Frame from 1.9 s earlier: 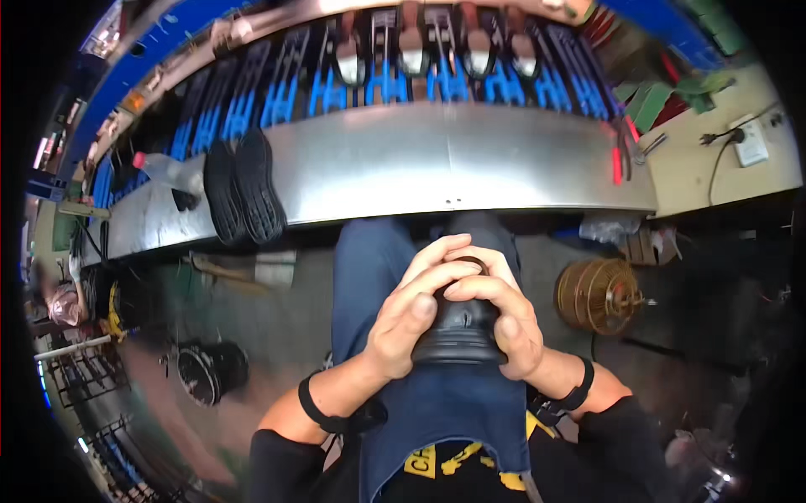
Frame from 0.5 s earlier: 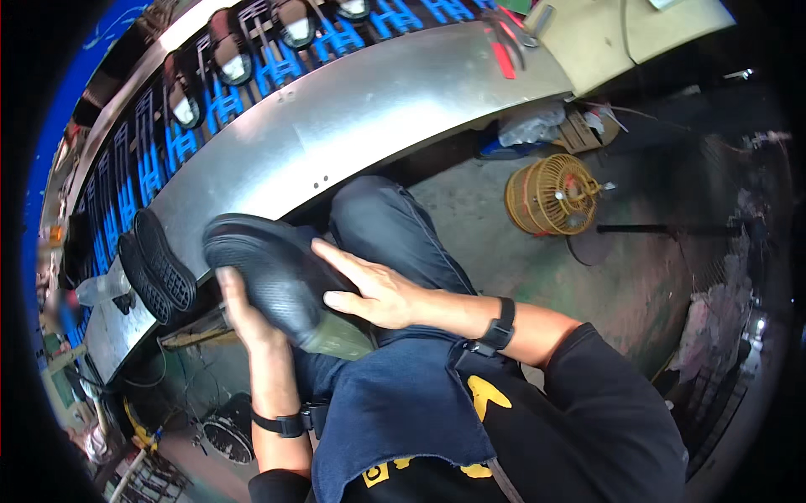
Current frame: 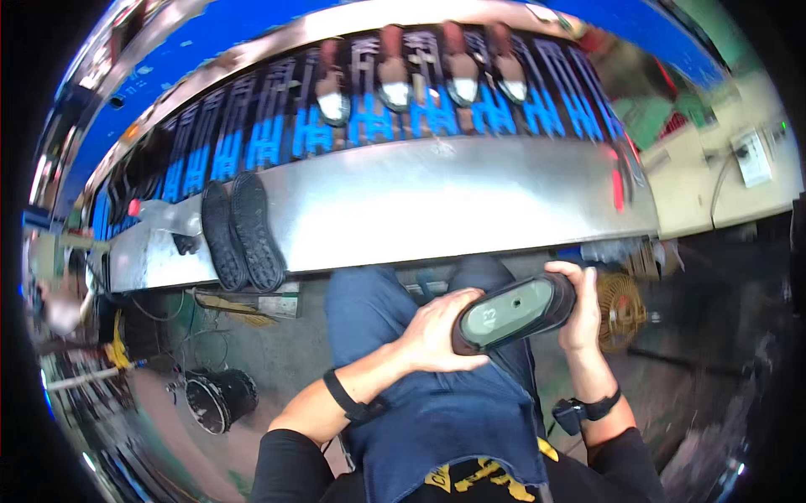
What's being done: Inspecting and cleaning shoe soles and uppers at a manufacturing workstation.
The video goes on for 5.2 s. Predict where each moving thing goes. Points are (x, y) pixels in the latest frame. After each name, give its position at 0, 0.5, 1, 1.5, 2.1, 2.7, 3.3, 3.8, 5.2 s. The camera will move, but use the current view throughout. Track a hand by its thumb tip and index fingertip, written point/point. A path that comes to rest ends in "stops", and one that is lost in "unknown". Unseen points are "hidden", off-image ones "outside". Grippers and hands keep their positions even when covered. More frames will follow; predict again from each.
black leather shoe on green last: (514, 314) (258, 161) (243, 157) (164, 143) hidden hidden hidden hidden hidden
black shoe upper on green last: (331, 86) (375, 127) (436, 190) (599, 369) (513, 357) (448, 436) outside outside (533, 448)
black rubber sole: hidden hidden outside (334, 279) (376, 345) (359, 408) (396, 449) (402, 430) (478, 353)
left hand: (478, 355)/(473, 290) (257, 125)/(243, 119) outside (430, 411)/(421, 415) (309, 288)/(330, 269) (292, 357)/(369, 344) (364, 449)/(428, 407) (384, 457)/(437, 412) (451, 424)/(465, 353)
right hand: (584, 265)/(544, 259) (326, 116)/(341, 104) (491, 219)/(487, 202) (533, 256)/(563, 209) (539, 323)/(496, 319) (508, 375)/(443, 372) (491, 428)/(443, 404) (493, 428)/(448, 406) (541, 348)/(481, 343)

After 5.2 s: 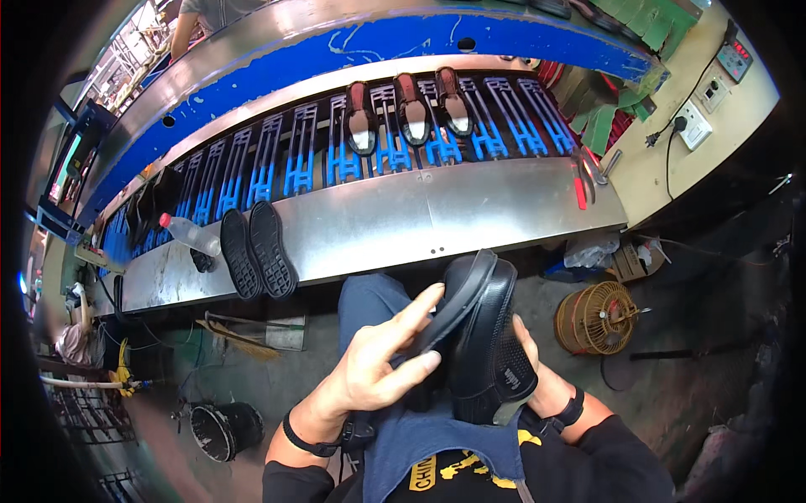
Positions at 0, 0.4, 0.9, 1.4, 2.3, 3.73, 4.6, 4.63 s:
black shoe upper on green last: (494, 346) (474, 326) (360, 380) (382, 365) (460, 319) (412, 226) (382, 310) (375, 331)
black rubber sole: (453, 308) (437, 299) (381, 334) (403, 332) (434, 321) (425, 276) (428, 375) (427, 404)
left hand: (433, 359)/(435, 288) (457, 367)/(412, 284) (315, 341)/(370, 310) (345, 327)/(396, 309) (410, 243)/(423, 250) (417, 280)/(414, 268) (399, 370)/(434, 313) (396, 401)/(434, 329)
right hand: (513, 312)/(461, 314) (501, 302)/(445, 309) (386, 344)/(367, 290) (414, 362)/(410, 307) (441, 235)/(430, 251) (432, 275)/(439, 259) (494, 348)/(429, 324) (517, 360)/(436, 333)

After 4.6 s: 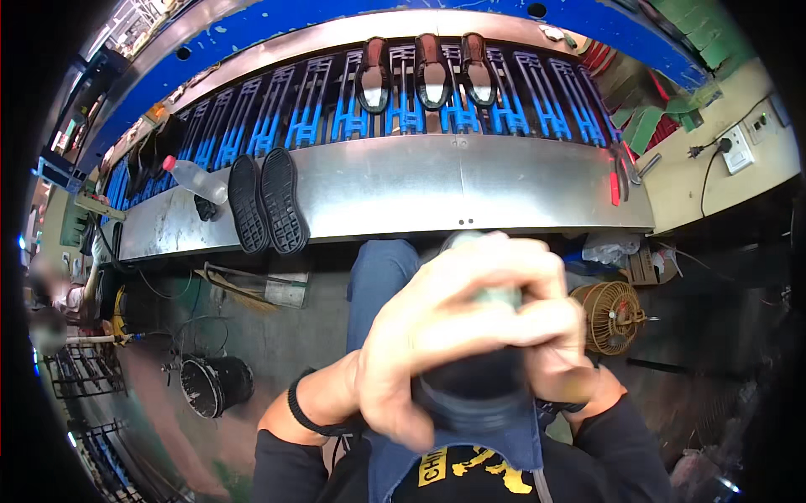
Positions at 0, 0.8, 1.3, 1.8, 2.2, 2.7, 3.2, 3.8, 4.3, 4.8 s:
black shoe upper on green last: (476, 346) (448, 281) (439, 277) (514, 288) (466, 210) (293, 134) (270, 105) stops
black shoe upper on green last: (374, 75) (374, 75) (374, 75) (374, 75) (374, 75) (426, 115) (488, 171) (522, 174) (532, 331) (509, 300)
black rubber sole: (472, 409) (437, 235) (426, 236) (488, 325) (486, 261) hidden hidden hidden hidden hidden
black rubber sole: outside outside outside outside outside outside outside (455, 202) (405, 297) (363, 316)
left hand: (438, 405)/(485, 318) (451, 278)/(424, 219) (441, 271)/(400, 242) (467, 335)/(452, 293) (472, 265)/(447, 217) (285, 122)/(278, 120) outside (478, 362)/(469, 358) (400, 224)/(395, 217) (280, 245)/(349, 238)
right hand: (577, 367)/(491, 325) (454, 259)/(452, 207) (452, 284)/(464, 248) (584, 255)/(556, 252) (530, 161)/(495, 179) (344, 115)/(352, 101) (508, 238)/(526, 204) (528, 188)/(540, 151) (560, 299)/(513, 284) (552, 273)/(486, 280)

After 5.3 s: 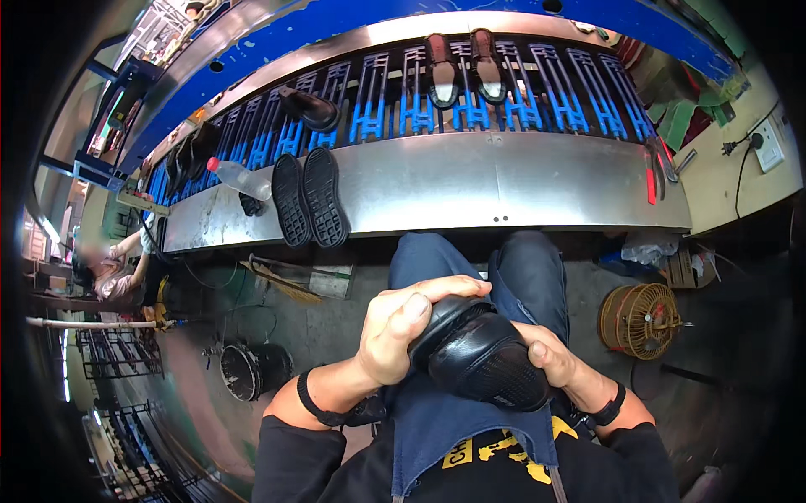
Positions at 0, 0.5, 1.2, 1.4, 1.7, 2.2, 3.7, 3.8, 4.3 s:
black shoe upper on green last: (489, 362) (498, 354) (511, 360) (518, 361) (545, 345) (567, 342) (441, 333) (442, 329) (493, 268)
black rubber sole: (441, 324) (449, 323) (462, 344) (473, 346) (501, 317) (534, 289) (462, 295) (461, 291) (478, 320)
left hand: (418, 305)/(472, 290) (434, 306)/(482, 287) (479, 395)/(481, 315) (494, 383)/(490, 319) (525, 366)/(494, 281) (506, 344)/(526, 269) (397, 281)/(468, 277) (397, 276)/(468, 275) (429, 284)/(437, 272)
right hand: (534, 343)/(485, 342) (528, 338)/(489, 337) (533, 353)/(490, 350) (537, 348)/(494, 350) (566, 326)/(506, 322) (585, 299)/(531, 289) (473, 341)/(478, 282) (481, 353)/(479, 298) (482, 288)/(496, 215)

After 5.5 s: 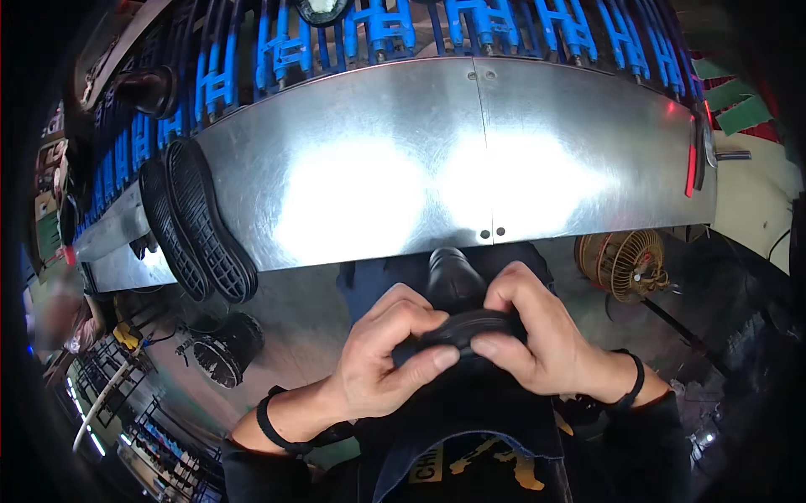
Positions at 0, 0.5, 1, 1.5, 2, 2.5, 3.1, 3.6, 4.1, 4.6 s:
black shoe upper on green last: (456, 287) (466, 303) outside outside (457, 460) (523, 477) (225, 68) (205, 41) (136, 85) (136, 85)
black shoe upper on green last: (324, 9) (324, 9) (324, 9) (324, 9) (324, 9) (324, 9) (324, 9) outside (560, 186) (546, 160)
black rubber sole: (463, 331) (458, 309) outside (446, 438) (450, 321) (488, 395) (266, 75) hidden hidden hidden
left hand: (454, 367)/(446, 334) (450, 323)/(443, 292) outside/(456, 442) (453, 464)/(388, 381) (464, 370)/(411, 302) (435, 371)/(425, 333) (197, 44)/(207, 43) (190, 54)/(160, 68) (631, 230)/(768, 200) unknown
right hand: (475, 355)/(498, 312) (476, 302)/(490, 252) outside/(438, 494) (460, 482)/(473, 406) (471, 374)/(482, 286) (631, 378)/(599, 335) (331, 3)/outside (271, 34)/outside (562, 241)/(592, 191) (543, 229)/(581, 189)

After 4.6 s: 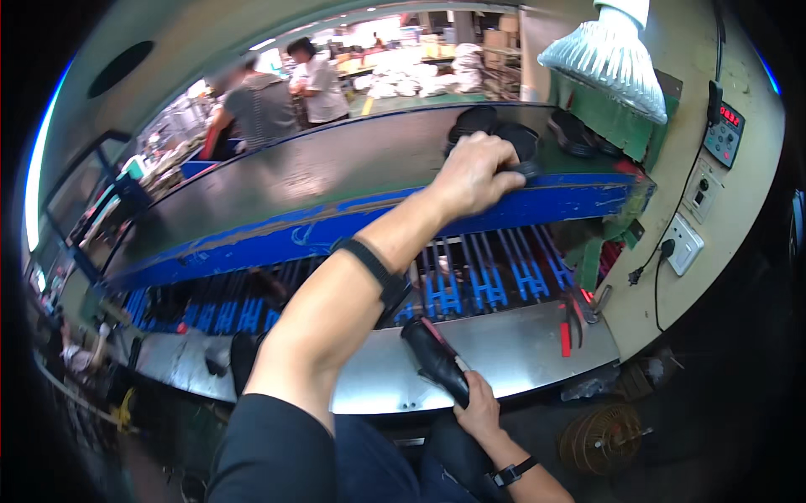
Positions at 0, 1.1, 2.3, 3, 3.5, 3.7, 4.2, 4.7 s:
black shoe upper on green last: (437, 360) (448, 471) outside outside (426, 485) (434, 485) (409, 468) (320, 490)
black rubber sole: (514, 147) (312, 468) (337, 490) (352, 491) (396, 460) (407, 458) (375, 442) (329, 455)
left hand: (510, 189)/(500, 174) (285, 422)/(316, 411) (310, 481)/(368, 467) outside/(366, 481) outside/(376, 450) (412, 500)/(395, 446) (398, 490)/(360, 423) (302, 472)/(342, 444)
right hand: (457, 403)/(467, 373) (479, 454)/(442, 455) (419, 502)/(390, 485) (426, 502)/(395, 488) (462, 465)/(417, 459) (466, 456)/(419, 451) (445, 452)/(407, 442) (348, 480)/(343, 433)

